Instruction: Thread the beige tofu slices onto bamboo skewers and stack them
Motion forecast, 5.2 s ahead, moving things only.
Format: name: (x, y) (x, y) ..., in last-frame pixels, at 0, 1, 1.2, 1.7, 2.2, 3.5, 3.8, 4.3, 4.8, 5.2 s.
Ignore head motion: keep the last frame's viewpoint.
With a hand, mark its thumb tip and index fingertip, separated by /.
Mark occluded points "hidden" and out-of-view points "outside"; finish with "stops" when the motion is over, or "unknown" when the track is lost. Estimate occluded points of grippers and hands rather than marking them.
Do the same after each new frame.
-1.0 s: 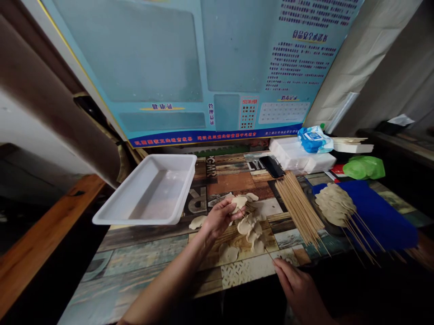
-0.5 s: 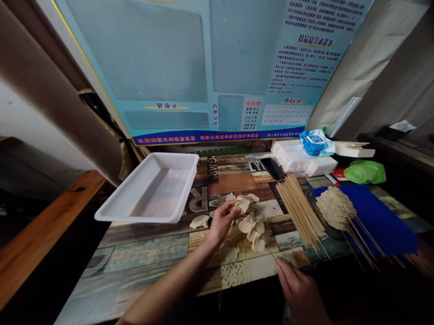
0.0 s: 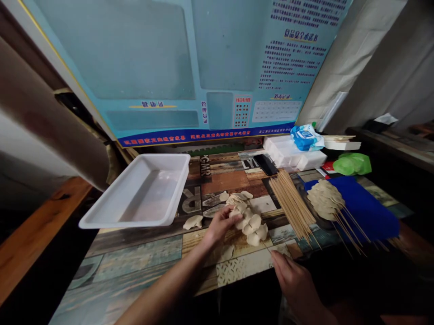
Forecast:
bunch of tofu skewers: (328, 202) (328, 202) (328, 202) (327, 202) (328, 202) (306, 201) (284, 194) (284, 194) (289, 193) (309, 195)
blue cloth: (365, 209) (365, 209) (365, 209) (365, 209) (365, 209) (365, 209) (365, 209) (355, 201) (372, 199) (369, 200)
bamboo skewer: (257, 235) (330, 201) hidden hidden hidden hidden hidden hidden hidden hidden
left hand: (241, 215)/(240, 212) (234, 216)/(234, 211) (235, 218)/(234, 212) (239, 220)/(238, 215) (240, 222)/(239, 218) (321, 222)/(326, 228) (306, 217)/(309, 216) (301, 214)/(305, 214) (311, 213)/(312, 213) (335, 223)/(334, 225)
right hand: (277, 261)/(268, 257) (339, 209)/(343, 206) (344, 213)/(349, 211) (328, 221)/(330, 220) (325, 219)/(322, 219) (315, 247)/(303, 248) (323, 227)/(315, 235) (334, 206)/(337, 203) (353, 201)/(349, 203) (323, 222)/(308, 229)

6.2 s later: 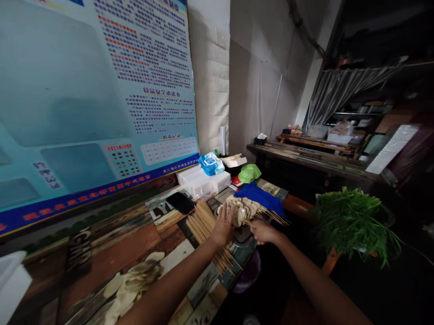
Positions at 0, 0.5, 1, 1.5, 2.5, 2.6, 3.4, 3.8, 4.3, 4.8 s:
left hand: (236, 228)/(238, 208) (246, 222)/(246, 206) (235, 206)/(235, 194) (113, 273)/(121, 265) (104, 300)/(122, 286) outside/(118, 306) outside outside outside outside
right hand: (246, 233)/(247, 232) (256, 227)/(258, 228) (267, 212)/(265, 216) (219, 239)/(221, 242) (211, 237)/(214, 239) (207, 241)/(208, 243) outside outside outside outside

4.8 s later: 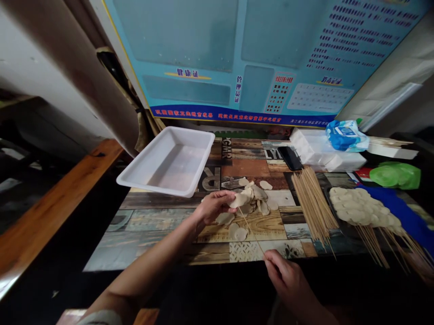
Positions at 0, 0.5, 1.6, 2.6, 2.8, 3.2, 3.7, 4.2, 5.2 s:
bamboo skewer: (253, 234) (254, 231) (256, 231) (262, 234) (261, 234) (257, 234) (251, 235) (254, 234) (257, 230)
beige tofu slice: (239, 200) (242, 198) (248, 203) (257, 224) (255, 224) (253, 228) (248, 230) (251, 230) (254, 224)
beige tofu slice: hidden hidden hidden (227, 218) (228, 218) (228, 215) (237, 201) (242, 201) (248, 210)
left hand: (237, 197)/(237, 196) (242, 203)/(243, 201) (244, 206)/(244, 202) (220, 219)/(222, 217) (227, 224)/(225, 224) (226, 210)/(226, 211) (233, 199)/(233, 198) (237, 200)/(238, 200) (250, 213)/(246, 202)
right hand: (268, 261)/(263, 267) (269, 258)/(265, 264) (271, 256)/(262, 256) (274, 255)/(266, 258) (273, 256)/(266, 259) (270, 259)/(264, 263) (267, 260)/(260, 264) (269, 259)/(263, 264) (270, 255)/(263, 259)

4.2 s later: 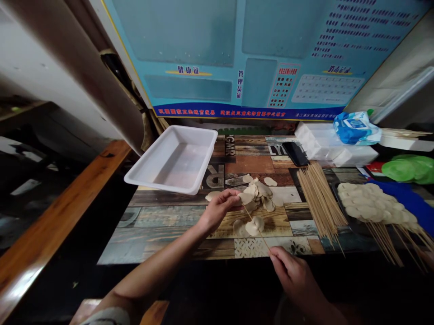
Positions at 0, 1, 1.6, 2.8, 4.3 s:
bamboo skewer: (258, 230) (261, 226) (277, 223) (275, 225) (266, 229)
beige tofu slice: (255, 227) (258, 221) (274, 216) (271, 218) (262, 223)
beige tofu slice: (245, 198) (252, 206) hidden hidden hidden
beige tofu slice: hidden hidden hidden (248, 209) (248, 198)
left hand: (240, 197)/(241, 197) (253, 210)/(250, 199) (245, 206)/(246, 204) (245, 209)/(250, 206) (247, 196)/(244, 194)
right hand: (274, 255)/(268, 260) (275, 251)/(268, 255) (291, 247)/(284, 249) (290, 251)/(283, 256) (283, 254)/(277, 258)

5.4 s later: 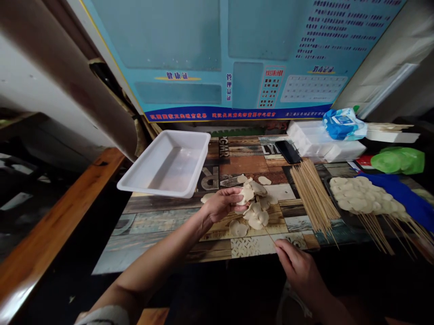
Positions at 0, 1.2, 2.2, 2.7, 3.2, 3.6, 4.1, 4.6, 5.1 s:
bamboo skewer: (262, 223) (262, 224) (271, 225) (262, 229) (263, 228) (263, 226) (263, 224) (262, 229) (314, 213)
beige tofu slice: (258, 220) (258, 221) (272, 229) (263, 235) (265, 235) (266, 231) (266, 231) (263, 233) hidden
beige tofu slice: (247, 193) (252, 211) hidden hidden hidden hidden hidden hidden hidden
beige tofu slice: hidden hidden (242, 210) (245, 199) (251, 198) (249, 195) (252, 199) (252, 209) hidden
left hand: (244, 198)/(245, 193) (254, 206)/(253, 205) (237, 208)/(239, 204) (243, 198)/(241, 195) (245, 197)/(245, 194) (247, 198)/(246, 193) (252, 204)/(247, 193) (258, 211)/(255, 206) (261, 203)/(260, 199)

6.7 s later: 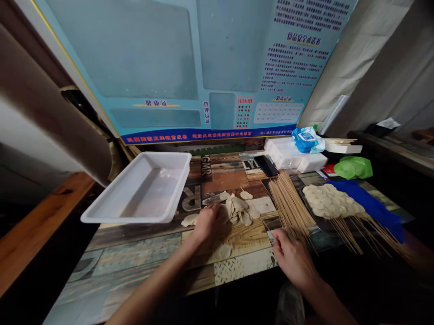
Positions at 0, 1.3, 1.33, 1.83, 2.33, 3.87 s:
bamboo skewer: (267, 226) (243, 240) (243, 240) (243, 238) (245, 237) hidden
left hand: (223, 215)/(223, 209) (221, 207)/(222, 207) (222, 208)/(223, 208) (220, 207)/(220, 204) (223, 211)/(224, 208) (227, 212)/(228, 204)
right hand: (279, 240)/(274, 240) (266, 269)/(254, 260) stops

